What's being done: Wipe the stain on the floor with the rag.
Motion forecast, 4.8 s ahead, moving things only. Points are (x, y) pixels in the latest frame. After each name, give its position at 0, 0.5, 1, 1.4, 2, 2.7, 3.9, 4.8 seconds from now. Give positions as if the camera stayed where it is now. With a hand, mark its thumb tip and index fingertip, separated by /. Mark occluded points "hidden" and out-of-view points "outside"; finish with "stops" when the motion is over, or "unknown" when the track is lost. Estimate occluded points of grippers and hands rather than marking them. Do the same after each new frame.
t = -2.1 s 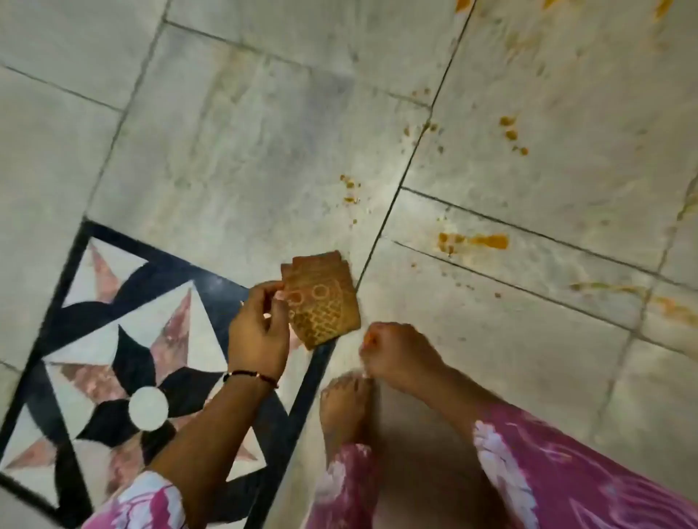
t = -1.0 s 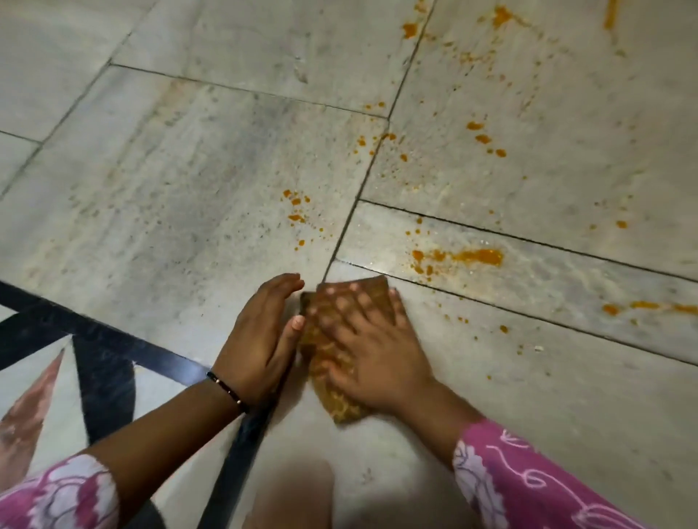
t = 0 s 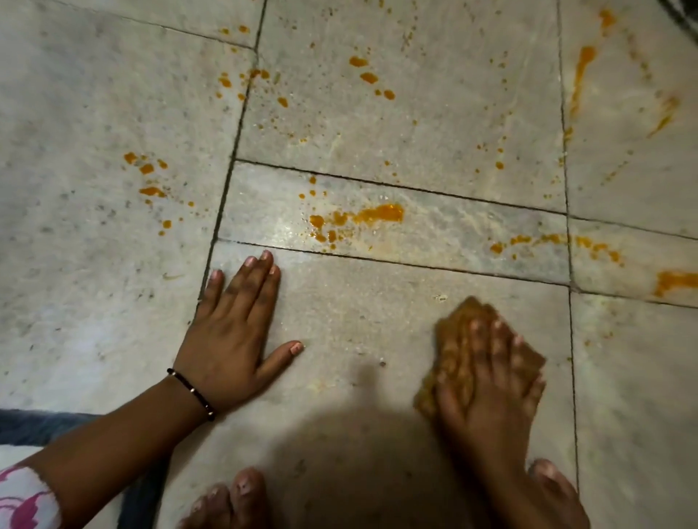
brown folded rag: (476, 360) (510, 380) (516, 381) (421, 303) (353, 239) (368, 284) (415, 297) (425, 258)
left hand: (300, 336)/(274, 269) (341, 364)/(336, 289) (344, 362)/(345, 292) (348, 361)/(341, 283) (287, 296)/(266, 241) (302, 304)/(275, 250) stops
right hand: (437, 369)/(476, 314) (476, 378)/(525, 338) (485, 374)/(536, 343) (386, 331)/(404, 268) (319, 265)/(328, 209) (344, 313)/(340, 257) (389, 321)/(392, 269) (389, 275)/(402, 227)

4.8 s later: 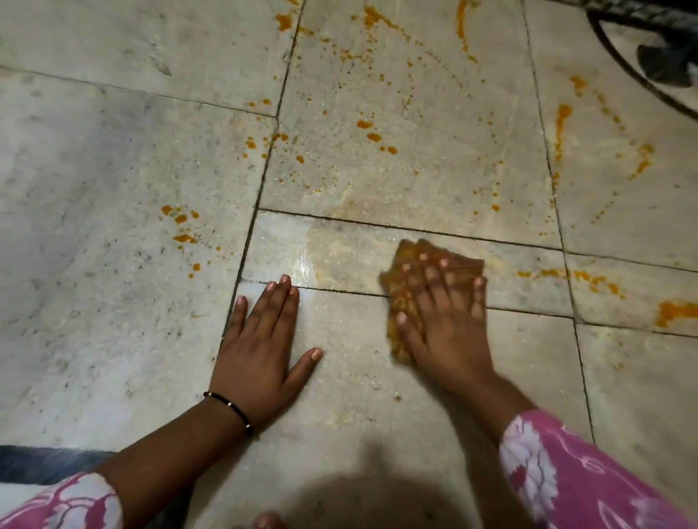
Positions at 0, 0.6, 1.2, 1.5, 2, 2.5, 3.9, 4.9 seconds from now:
brown folded rag: (433, 294) (372, 266) (233, 367) (314, 270) (273, 232) (256, 225) (251, 289) (348, 317)
left hand: (317, 343)/(292, 290) (303, 330)/(291, 280) (107, 310)/(90, 271) (140, 332)/(105, 290) (160, 331)/(115, 290) (169, 333)/(118, 293) (181, 334)/(120, 293) (272, 314)/(234, 262)
right hand: (400, 311)/(410, 266) (335, 281)/(342, 234) (198, 424)/(182, 367) (286, 295)/(281, 252) (245, 256)/(243, 218) (238, 247)/(223, 218) (219, 320)/(212, 280) (314, 340)/(318, 293)

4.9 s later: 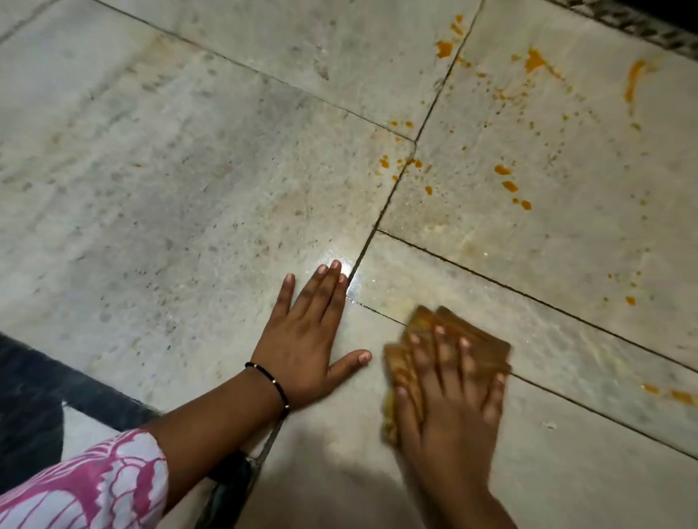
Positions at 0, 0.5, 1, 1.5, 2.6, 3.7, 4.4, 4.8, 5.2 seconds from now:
brown folded rag: (445, 373) (479, 380) (433, 372) (467, 300) (569, 440) (635, 399) (678, 512) outside outside
left hand: (368, 343)/(341, 276) (364, 339)/(341, 276) (364, 339)/(342, 276) (363, 340)/(341, 276) (480, 393)/(526, 336) (573, 434)/(555, 357) (574, 434)/(557, 358) (582, 436)/(561, 358) outside
right hand: (403, 385)/(416, 335) (447, 406)/(445, 352) (395, 391)/(401, 342) (425, 317)/(440, 262) (558, 481)/(517, 407) (600, 426)/(592, 363) outside/(633, 476) (688, 453)/(683, 397) outside

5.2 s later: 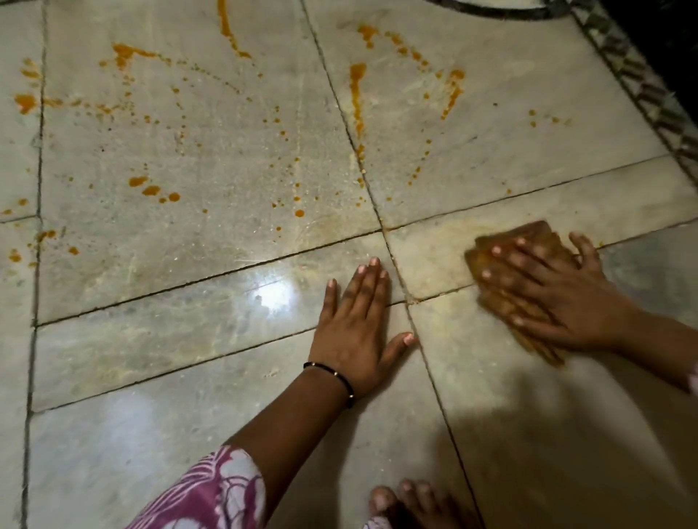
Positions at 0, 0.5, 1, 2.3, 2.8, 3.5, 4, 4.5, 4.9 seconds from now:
brown folded rag: (526, 286) (576, 269) (588, 278) (576, 209) (548, 254) (562, 235) (573, 281) (394, 289) (399, 256)
left hand: (414, 330)/(382, 267) (421, 314)/(388, 257) (420, 313)/(388, 257) (420, 314)/(387, 258) (419, 314)/(387, 256) (420, 313)/(387, 257) (419, 314)/(388, 255) (312, 307)/(265, 261) (283, 329)/(240, 290)
right hand: (506, 311)/(484, 267) (543, 278)/(551, 230) (553, 292)/(559, 243) (532, 209)/(556, 170) (516, 265)/(520, 219) (532, 240)/(532, 198) (551, 297)/(540, 251) (354, 323)/(345, 279) (377, 285)/(353, 246)

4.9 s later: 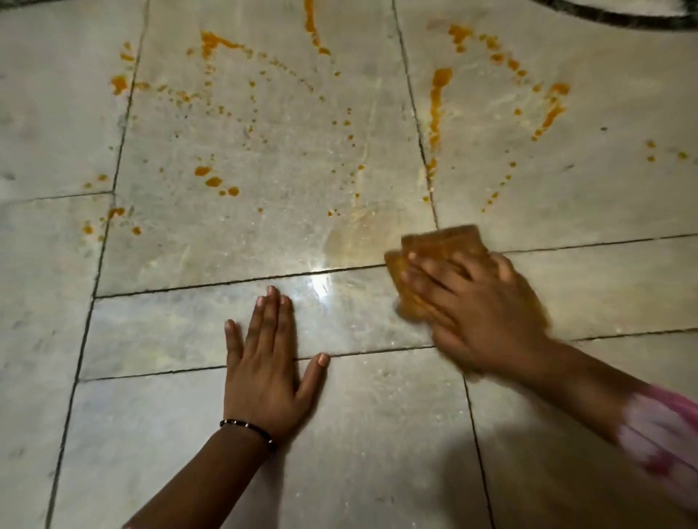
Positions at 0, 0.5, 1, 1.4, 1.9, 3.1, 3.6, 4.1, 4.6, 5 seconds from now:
brown folded rag: (461, 292) (421, 256) (357, 217) (418, 176) (426, 232) (320, 332) (339, 326) (314, 277) (249, 212) (287, 225)
left hand: (320, 349)/(283, 297) (320, 349)/(285, 299) (322, 350)/(286, 301) (322, 349)/(284, 300) (322, 349)/(284, 299) (224, 343)/(249, 288) (122, 371)/(156, 301) (173, 325)/(190, 277) (163, 341)/(178, 285) (157, 335)/(174, 286)
right hand: (430, 321)/(409, 271) (393, 284)/(375, 240) (328, 245)/(315, 206) (385, 191)/(372, 146) (413, 269)/(379, 228) (284, 389)/(251, 331) (333, 381)/(294, 329) (279, 292)/(298, 238) (214, 213)/(229, 171) (257, 227)/(273, 188)

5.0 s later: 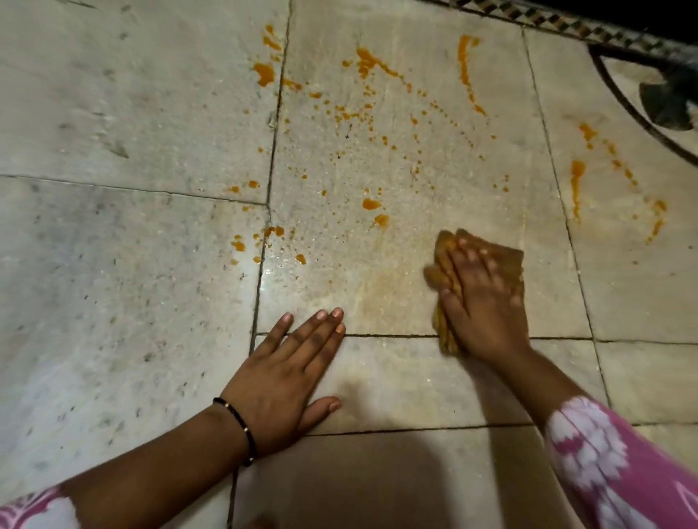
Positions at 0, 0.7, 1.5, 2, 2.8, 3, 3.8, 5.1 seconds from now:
brown folded rag: (477, 288) (273, 389) (283, 267) (296, 330) (325, 261) (409, 324) (437, 343) (348, 228)
left hand: (341, 389)/(335, 328) (213, 347)/(175, 285) (248, 391)/(195, 314) (248, 389)/(194, 318) (243, 388)/(193, 316) stops
right hand: (443, 283)/(450, 243) (229, 450)/(208, 405) (252, 292)/(219, 251) (254, 359)/(230, 309) (291, 271)/(288, 215) (369, 337)/(376, 284) (400, 359)/(403, 303) (314, 236)/(311, 186)

